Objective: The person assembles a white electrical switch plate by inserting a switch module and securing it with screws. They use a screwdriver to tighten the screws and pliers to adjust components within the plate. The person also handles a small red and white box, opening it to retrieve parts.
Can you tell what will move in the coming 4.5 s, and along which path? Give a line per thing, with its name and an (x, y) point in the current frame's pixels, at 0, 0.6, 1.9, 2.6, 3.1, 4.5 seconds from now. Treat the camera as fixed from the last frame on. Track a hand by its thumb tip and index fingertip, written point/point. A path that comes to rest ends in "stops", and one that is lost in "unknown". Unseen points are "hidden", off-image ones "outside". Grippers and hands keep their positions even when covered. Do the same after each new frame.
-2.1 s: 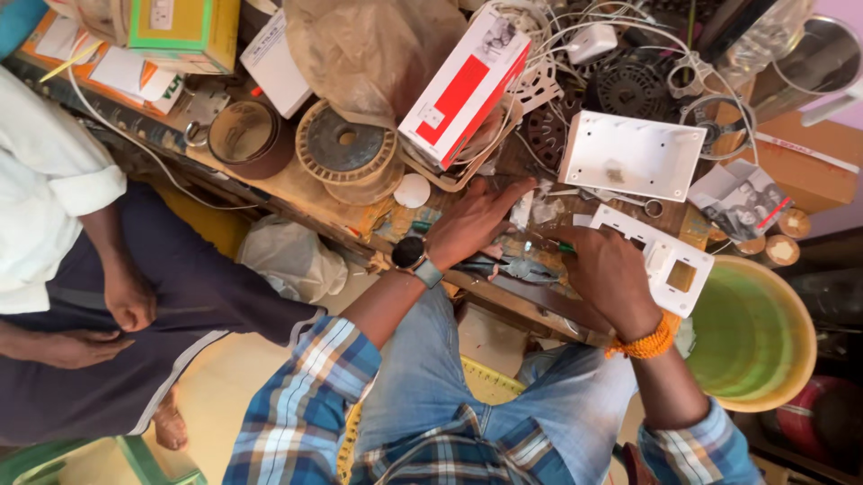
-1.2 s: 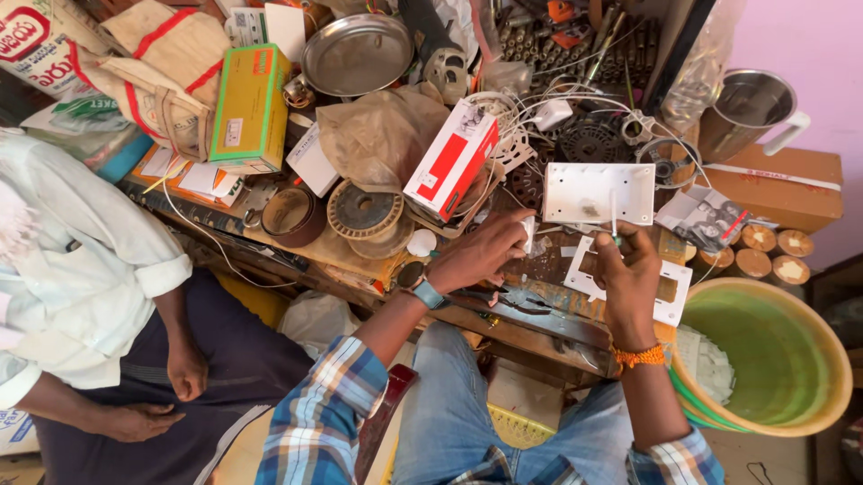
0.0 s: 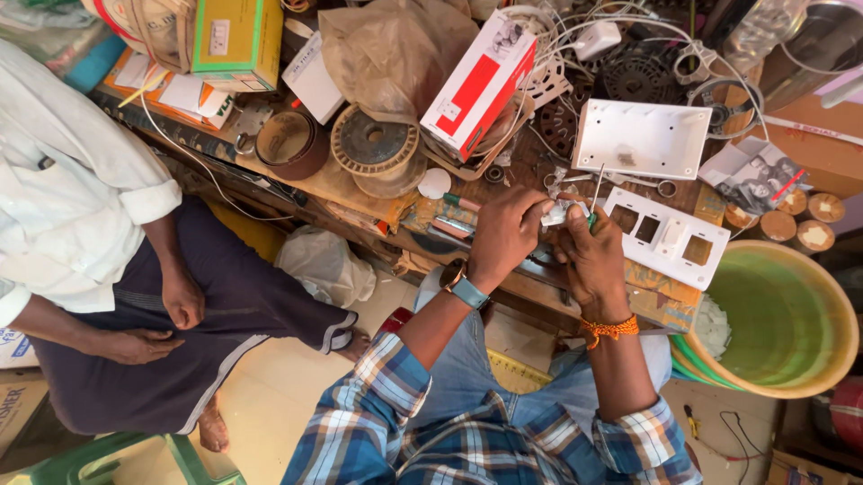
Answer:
green-handled screwdriver: (593, 210) (603, 197) (595, 201) (588, 194) (592, 186) hidden
white switch module: (556, 213) (574, 209) (569, 189) (548, 193) (537, 182) hidden
small clear plastic wrapper: (554, 213) (571, 210) (563, 192) (542, 196) (506, 191) (577, 235)
left hand: (546, 201)/(543, 197) (562, 217)/(564, 202) (556, 193)/(558, 179) (556, 194)/(552, 163) (523, 186)/(512, 151) (583, 234)/(594, 209)
right hand: (574, 204)/(561, 196) (596, 195)/(573, 206) (592, 187)/(570, 180) (577, 192)/(577, 179) (557, 191)/(558, 162) (560, 206)/(565, 192)

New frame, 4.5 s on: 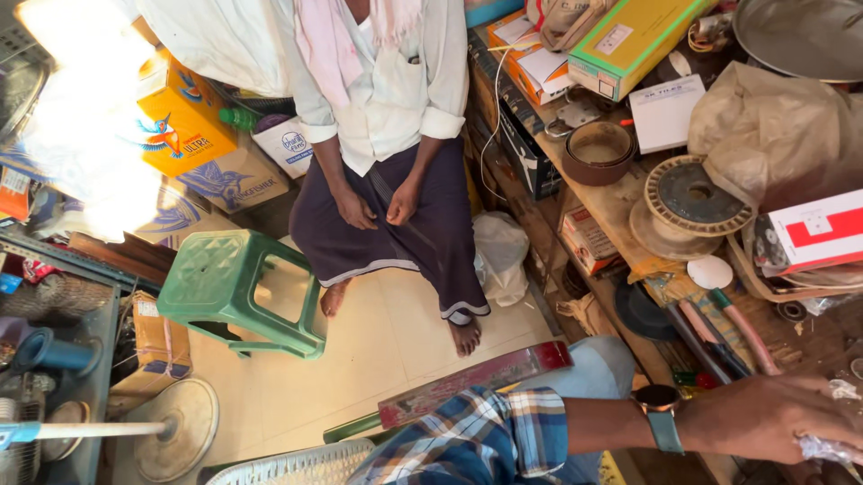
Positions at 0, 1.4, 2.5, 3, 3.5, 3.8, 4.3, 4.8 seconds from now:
white switch module: hidden (821, 471) outside outside outside outside outside outside
small clear plastic wrapper: (825, 447) (746, 440) hidden (846, 402) stops
left hand: (837, 452)/outside (753, 453)/(803, 431) outside outside outside outside (841, 456)/(854, 482) (823, 466)/(857, 453)
right hand: (828, 404)/(843, 394) (803, 447)/(821, 445) outside outside outside outside outside outside

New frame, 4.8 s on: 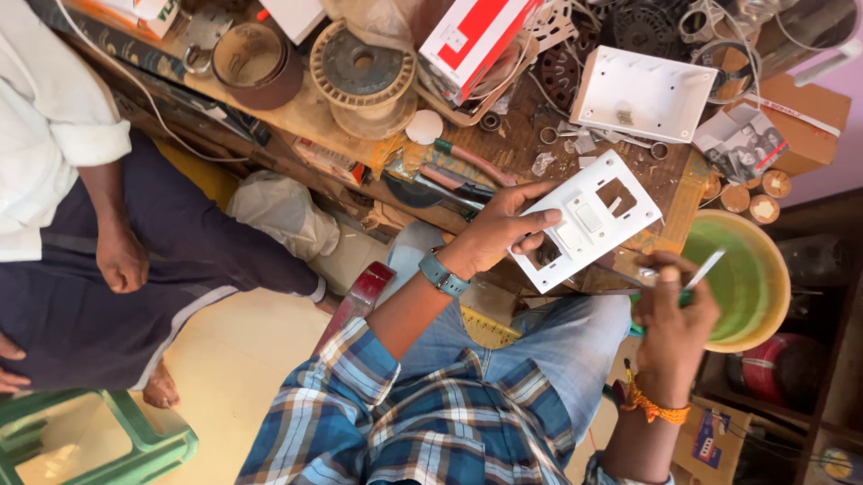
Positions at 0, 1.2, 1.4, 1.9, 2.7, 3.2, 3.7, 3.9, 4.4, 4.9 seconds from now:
green-handled screwdriver: (688, 287) (668, 265) (574, 163) (702, 279) (595, 276) (633, 270) (613, 276) (631, 275) (631, 252) (579, 269)
white switch plate: (585, 221) (454, 177) (442, 203) (527, 172) (551, 165) stops
white switch module: (572, 233) (445, 191) (433, 216) (519, 175) (541, 162) stops
small clear plastic wrapper: (542, 163) (542, 163) (543, 164) hidden hidden (606, 246) (585, 259) (593, 261) (585, 237) (578, 220)
left hand: (554, 217)/(566, 190) (418, 184)/(426, 151) (409, 207)/(418, 174) (502, 158)/(520, 131) (538, 277)/(549, 254) (564, 269)/(570, 249) (572, 273)/(581, 226) (585, 267)/(594, 244) (579, 248)/(574, 238) (571, 216)/(573, 219)
right hand: (669, 269)/(655, 264) (637, 251)/(634, 242) (552, 171)/(558, 153) (674, 272)/(676, 266) (570, 273)/(578, 269) (612, 261)/(614, 258) (579, 272)/(585, 262) (593, 261)/(597, 253) (592, 236)/(606, 226) (574, 277)/(577, 256)

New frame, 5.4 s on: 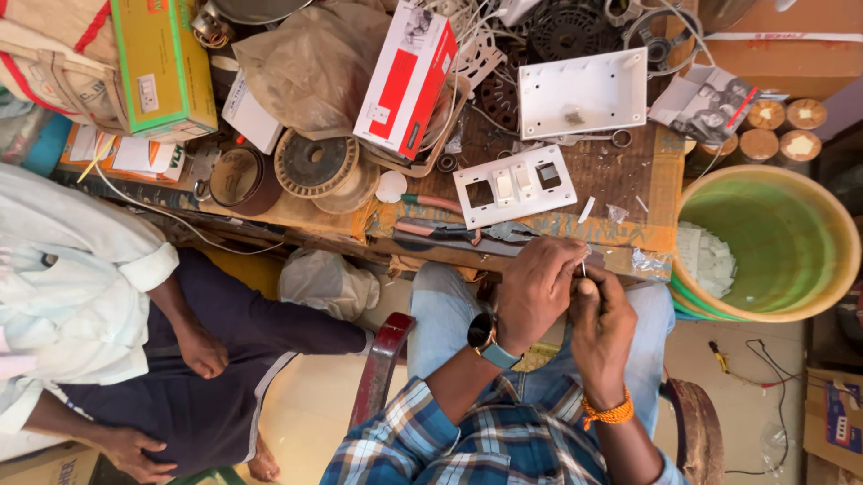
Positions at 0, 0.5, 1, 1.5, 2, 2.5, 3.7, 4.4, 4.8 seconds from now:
green-handled screwdriver: (584, 276) (591, 271) (598, 265) (679, 214) (581, 270) (619, 280) (599, 164) (638, 299) (570, 309)
small clear plastic wrapper: (553, 248) (555, 258) (557, 268) (559, 316) (537, 259) hidden hidden hidden hidden
left hand: (574, 260)/(574, 253) (448, 224)/(449, 219) (553, 272)/(549, 216) (555, 333)/(561, 263) (531, 262)/(531, 253) (508, 162)/(512, 164) (553, 339)/(561, 314) (587, 334)/(590, 310) (549, 311)/(551, 299)
right hand: (587, 281)/(579, 270) (814, 320)/(762, 299) (566, 275)/(572, 263) (668, 220)/(646, 228) (538, 276)/(550, 253) (595, 263)/(596, 274) (592, 177)/(586, 154) (595, 322)/(592, 262) (577, 300)/(564, 326)

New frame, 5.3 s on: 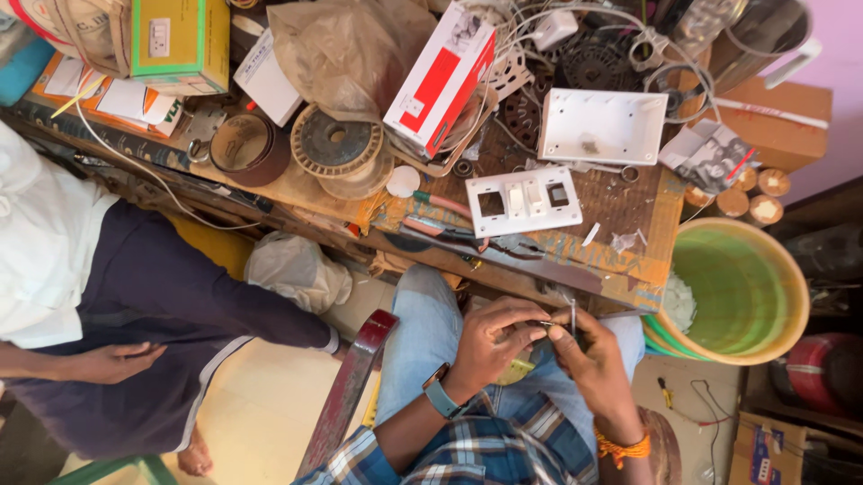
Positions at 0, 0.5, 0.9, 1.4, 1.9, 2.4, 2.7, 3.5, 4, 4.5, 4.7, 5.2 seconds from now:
green-handled screwdriver: (573, 330) (577, 330) (584, 332) (577, 318) (568, 338) (584, 336) (595, 344) (591, 310) (618, 254) (624, 256) (631, 266) (634, 257)
left hand: (539, 332)/(544, 317) (545, 335)/(543, 323) (556, 338)/(552, 326) (555, 330)/(553, 324) (535, 340)/(536, 331) (545, 336)/(549, 327) (552, 332)/(557, 324) (573, 309)/(567, 303) (609, 260)/(602, 245) (622, 251)/(609, 241) (616, 265)/(608, 251) (621, 246)/(616, 234)
right hand: (553, 330)/(549, 330) (558, 327)/(553, 339) (567, 334)/(562, 339) (571, 324)/(562, 336) (556, 341)/(561, 343) (569, 345)/(569, 336) (570, 339)/(570, 337) (581, 311)/(573, 316) (606, 252)/(594, 261) (613, 252)/(599, 263) (621, 254)/(605, 264) (627, 236)/(615, 251)

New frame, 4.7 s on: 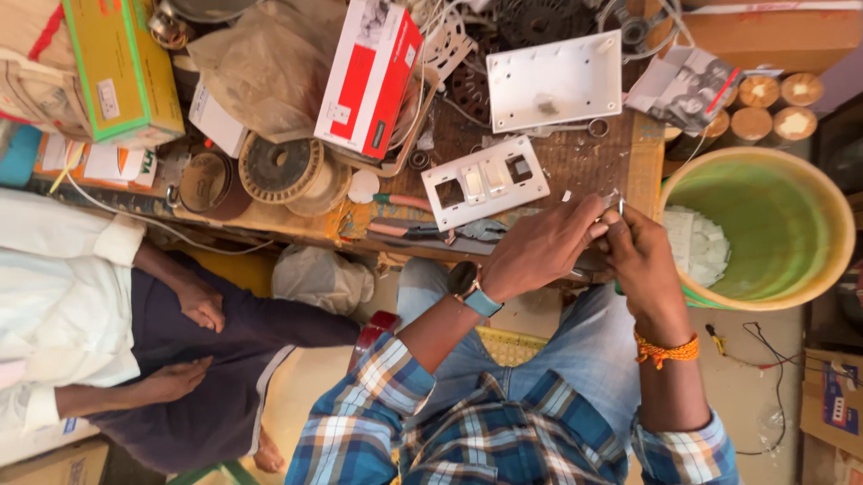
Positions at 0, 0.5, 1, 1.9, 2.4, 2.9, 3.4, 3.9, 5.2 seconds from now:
green-handled screwdriver: (620, 224) (622, 214) (621, 203) (632, 209) (637, 198) (632, 223) (555, 267) (478, 268) (621, 192)
white switch plate: (485, 182) (485, 182) (485, 182) (485, 182) (490, 180) (481, 256) (465, 277) (452, 278) (379, 319)
white switch module: (473, 183) (473, 183) (473, 183) (473, 183) (480, 187) (464, 269) (453, 290) (445, 299) (386, 328)
left hand: (598, 228)/(588, 214) (601, 206)/(594, 194) (607, 178)/(596, 167) (491, 131)/(469, 133) (491, 164)/(482, 159) (456, 247)/(466, 216) (462, 281)/(456, 230) (454, 288)/(441, 243) (396, 328)/(416, 286)
right hand: (607, 213)/(593, 227) (611, 192)/(601, 211) (612, 180)/(606, 205) (623, 181)/(609, 202) (622, 180)/(613, 197) (606, 208)/(598, 213) (518, 264)/(512, 255) (459, 281)/(458, 264) (582, 195)/(586, 185)

